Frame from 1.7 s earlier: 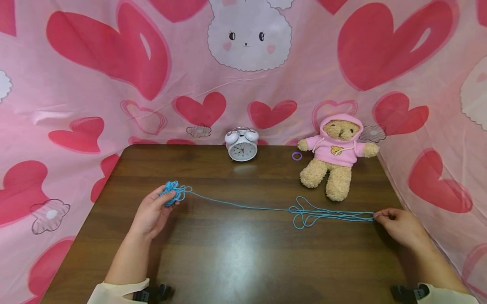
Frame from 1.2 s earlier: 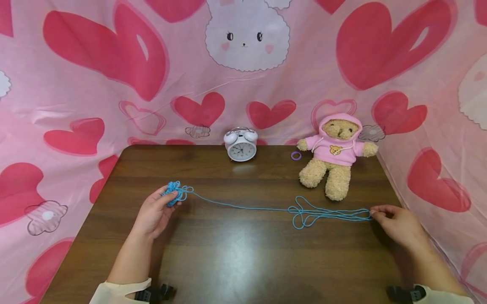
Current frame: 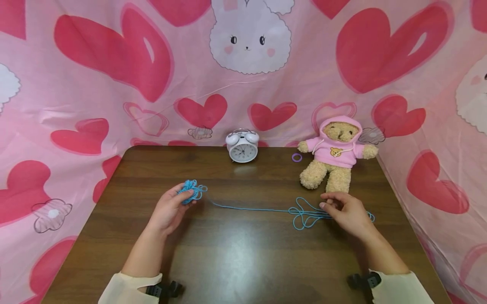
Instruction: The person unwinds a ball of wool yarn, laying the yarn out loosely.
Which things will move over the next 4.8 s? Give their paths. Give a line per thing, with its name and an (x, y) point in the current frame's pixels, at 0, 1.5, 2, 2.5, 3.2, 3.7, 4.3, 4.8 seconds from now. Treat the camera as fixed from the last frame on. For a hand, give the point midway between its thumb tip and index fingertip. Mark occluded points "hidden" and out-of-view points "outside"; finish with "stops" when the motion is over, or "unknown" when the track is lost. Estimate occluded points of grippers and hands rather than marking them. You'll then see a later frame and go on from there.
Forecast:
ball of blue wool yarn: (192, 192) (223, 193) (229, 195) (225, 195) (211, 193) (204, 192) (199, 193) (200, 195)
left hand: (192, 190) (225, 191) (232, 194) (228, 194) (216, 192) (207, 191) (201, 193) (202, 193)
right hand: (324, 202) (249, 202) (241, 201) (246, 202) (266, 199) (284, 197) (305, 198) (317, 197)

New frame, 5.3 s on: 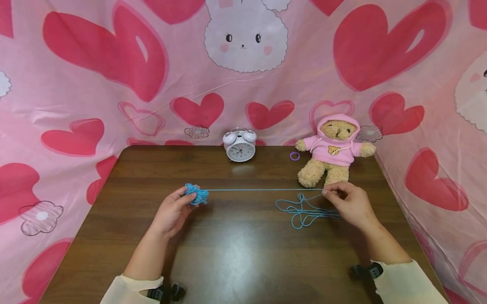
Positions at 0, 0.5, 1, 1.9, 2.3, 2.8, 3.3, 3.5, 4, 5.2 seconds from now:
ball of blue wool yarn: (197, 195) (193, 189) (185, 188) (168, 189) (164, 190) (172, 191) (176, 189) (177, 189) (180, 189) (192, 188)
left hand: (197, 193) (192, 190) (185, 188) (166, 190) (162, 190) (170, 191) (174, 190) (174, 190) (179, 190) (191, 189)
right hand: (327, 193) (335, 199) (346, 198) (382, 207) (388, 212) (379, 215) (380, 213) (382, 211) (364, 204) (307, 196)

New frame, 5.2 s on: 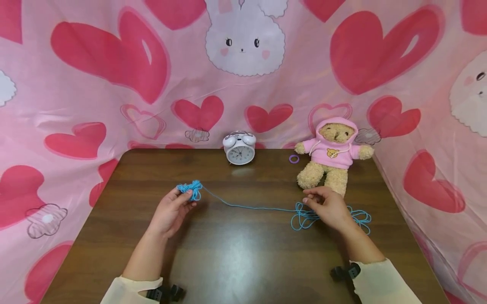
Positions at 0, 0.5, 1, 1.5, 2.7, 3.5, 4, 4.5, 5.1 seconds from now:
ball of blue wool yarn: (192, 190) (198, 190) (211, 194) (217, 197) (215, 195) (206, 191) (204, 193) (200, 193) (196, 192)
left hand: (191, 191) (198, 192) (209, 196) (217, 198) (212, 197) (206, 194) (203, 194) (199, 194) (193, 193)
right hand: (306, 198) (279, 200) (257, 201) (239, 199) (235, 197) (250, 198) (263, 195) (279, 194) (298, 198)

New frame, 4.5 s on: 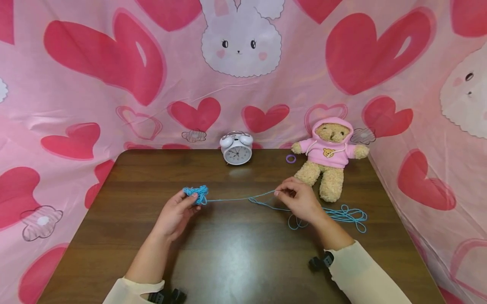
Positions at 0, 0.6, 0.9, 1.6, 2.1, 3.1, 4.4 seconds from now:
ball of blue wool yarn: (198, 194) (193, 193) (189, 192) (180, 192) (173, 191) (159, 193) (154, 194)
left hand: (197, 195) (190, 194) (186, 193) (177, 192) (170, 192) (154, 190) (148, 192)
right hand: (276, 194) (295, 198) (305, 198) (333, 202) (348, 208) (370, 216) (377, 216)

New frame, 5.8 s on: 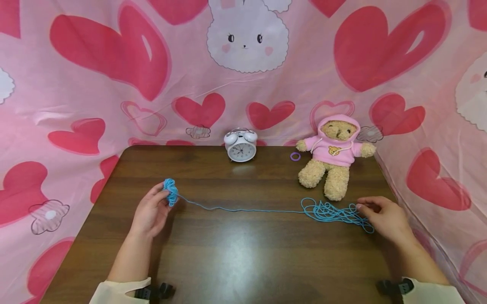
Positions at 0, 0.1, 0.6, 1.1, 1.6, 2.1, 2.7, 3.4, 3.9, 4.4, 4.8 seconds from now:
ball of blue wool yarn: (171, 192) (173, 192) (180, 191) (191, 190) (204, 188) (216, 188) (222, 189) (218, 190) (210, 191) (203, 192) (197, 192)
left hand: (167, 186) (168, 186) (176, 185) (190, 184) (203, 182) (216, 182) (223, 184) (217, 186) (211, 187) (204, 187) (198, 187)
right hand: (361, 205) (356, 204) (332, 200) (306, 198) (275, 199) (248, 202) (231, 204) (244, 199) (260, 195) (278, 194) (293, 194)

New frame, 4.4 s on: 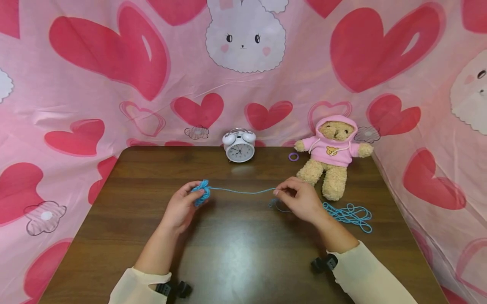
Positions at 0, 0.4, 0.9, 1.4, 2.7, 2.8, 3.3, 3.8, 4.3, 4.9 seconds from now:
ball of blue wool yarn: (202, 193) (196, 192) (189, 192) (183, 193) (161, 194) (161, 194) (160, 193) (162, 193) (166, 193) (174, 193)
left hand: (202, 187) (197, 188) (189, 187) (183, 187) (159, 189) (157, 190) (156, 190) (156, 189) (161, 189) (169, 189)
right hand: (276, 193) (291, 194) (312, 196) (335, 198) (380, 213) (381, 214) (380, 217) (379, 217) (377, 215) (365, 208)

